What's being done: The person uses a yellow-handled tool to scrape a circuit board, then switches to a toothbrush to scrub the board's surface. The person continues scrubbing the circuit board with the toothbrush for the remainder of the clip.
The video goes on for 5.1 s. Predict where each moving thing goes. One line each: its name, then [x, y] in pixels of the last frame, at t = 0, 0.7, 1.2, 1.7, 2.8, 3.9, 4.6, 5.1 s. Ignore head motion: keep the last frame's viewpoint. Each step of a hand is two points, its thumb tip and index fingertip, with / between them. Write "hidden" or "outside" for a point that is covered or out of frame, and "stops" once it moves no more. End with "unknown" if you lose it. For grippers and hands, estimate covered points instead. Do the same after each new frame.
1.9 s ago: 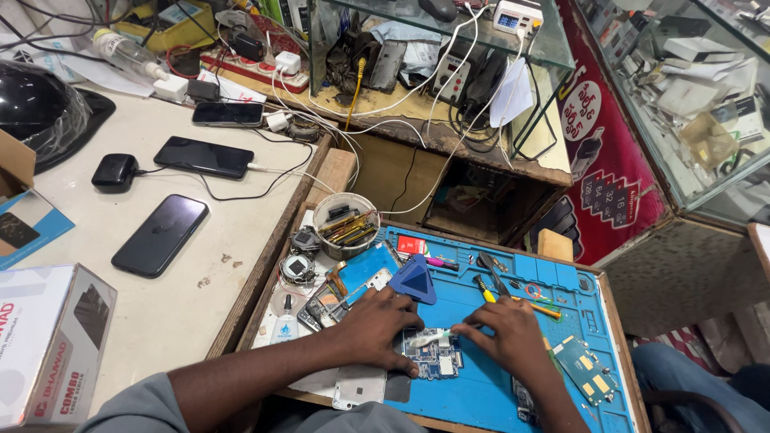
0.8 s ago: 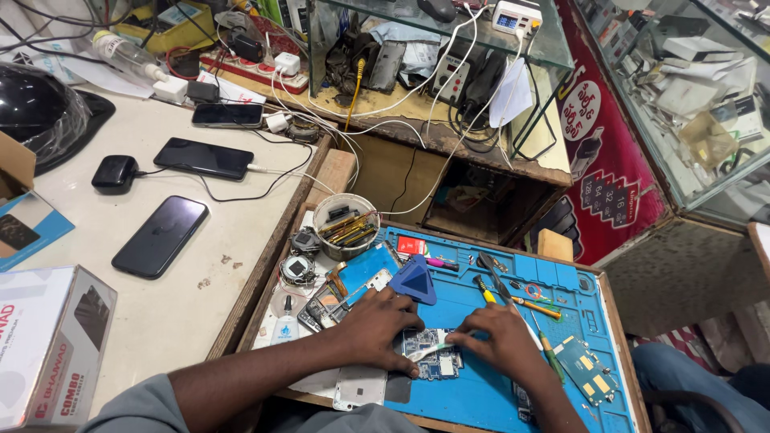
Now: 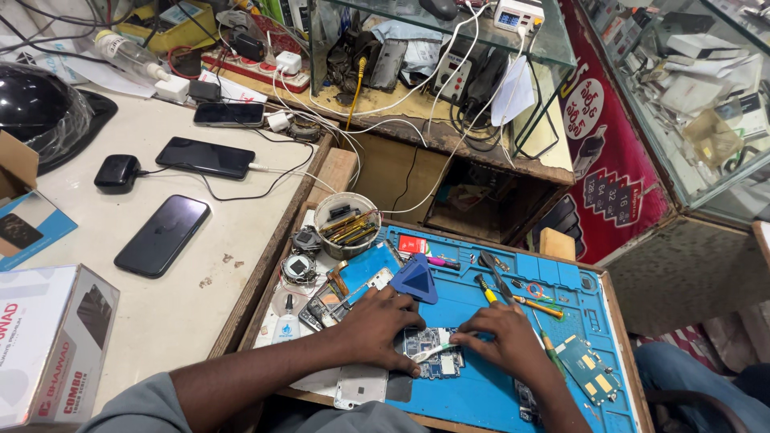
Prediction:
white and green toothbrush: [444, 346] [444, 346] [438, 343] [454, 330] [458, 325] [442, 346] [448, 347] [466, 335]
right hand: [458, 341]/[464, 334] [463, 339]/[460, 328] [461, 341]/[456, 328] [468, 332]/[468, 322] [471, 327]/[471, 319] [463, 346]/[461, 334] [466, 346]/[467, 339] [476, 337]/[475, 329]

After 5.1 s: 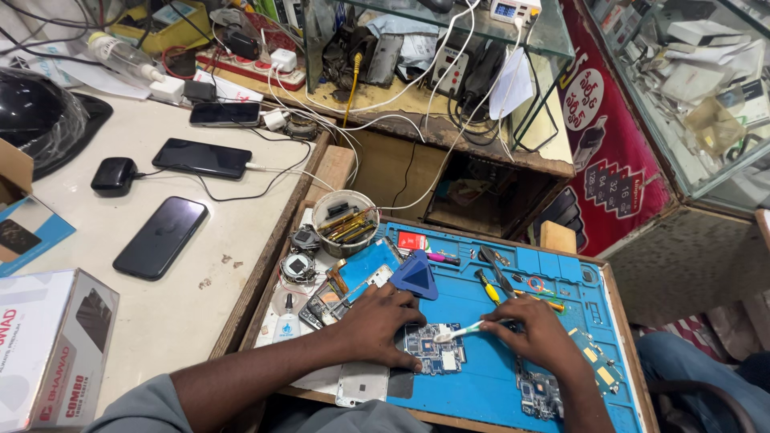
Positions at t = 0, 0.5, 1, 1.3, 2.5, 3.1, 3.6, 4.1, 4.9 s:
white and green toothbrush: [467, 330] [445, 333] [461, 324] [457, 319] [459, 325] [450, 337] [454, 335] [462, 334] [453, 321]

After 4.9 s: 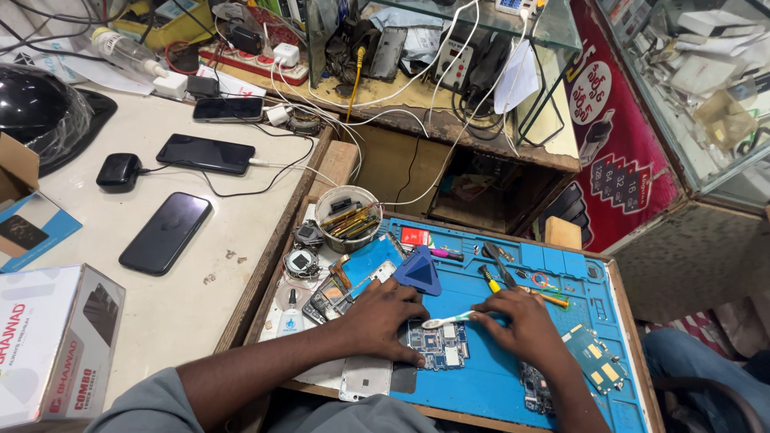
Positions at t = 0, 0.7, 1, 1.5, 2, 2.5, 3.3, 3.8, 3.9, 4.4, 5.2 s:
white and green toothbrush: [457, 319] [452, 320] [455, 329] [448, 321] [446, 332] [462, 320] [462, 328] [458, 328] [450, 320] [440, 338] [452, 328]
right hand: [475, 323]/[475, 315] [469, 326]/[468, 314] [469, 331]/[469, 321] [470, 327]/[469, 315] [468, 331]/[470, 323] [480, 322]/[479, 313] [482, 328]/[483, 321] [473, 330]/[475, 321] [472, 326]/[471, 315] [461, 336]/[462, 326] [466, 331]/[464, 320]

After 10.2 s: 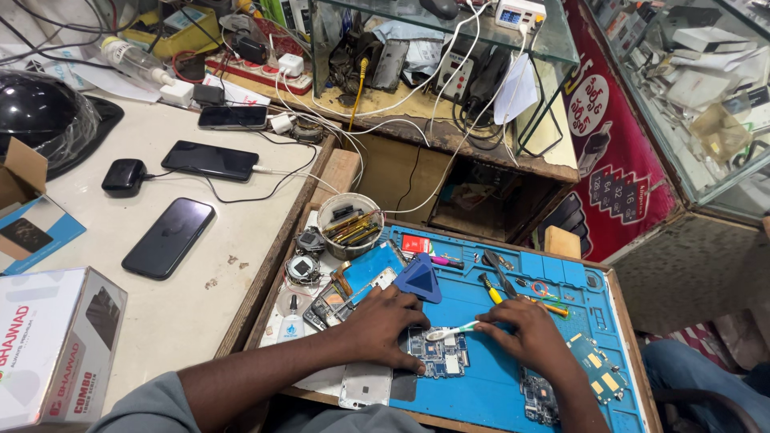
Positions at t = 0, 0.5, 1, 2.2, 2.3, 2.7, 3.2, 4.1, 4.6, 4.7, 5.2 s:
white and green toothbrush: [461, 330] [451, 332] [446, 336] [453, 331] [456, 330] [451, 328] [435, 349] [445, 331] [441, 348] [448, 331] [437, 346]
right hand: [478, 333]/[478, 322] [471, 336]/[468, 323] [468, 338]/[469, 328] [468, 334]/[468, 325] [472, 331]/[472, 322] [469, 333]/[470, 323] [458, 348]/[455, 335] [464, 338]/[464, 325] [460, 344]/[459, 334] [464, 336]/[462, 323] [460, 344]/[459, 334]

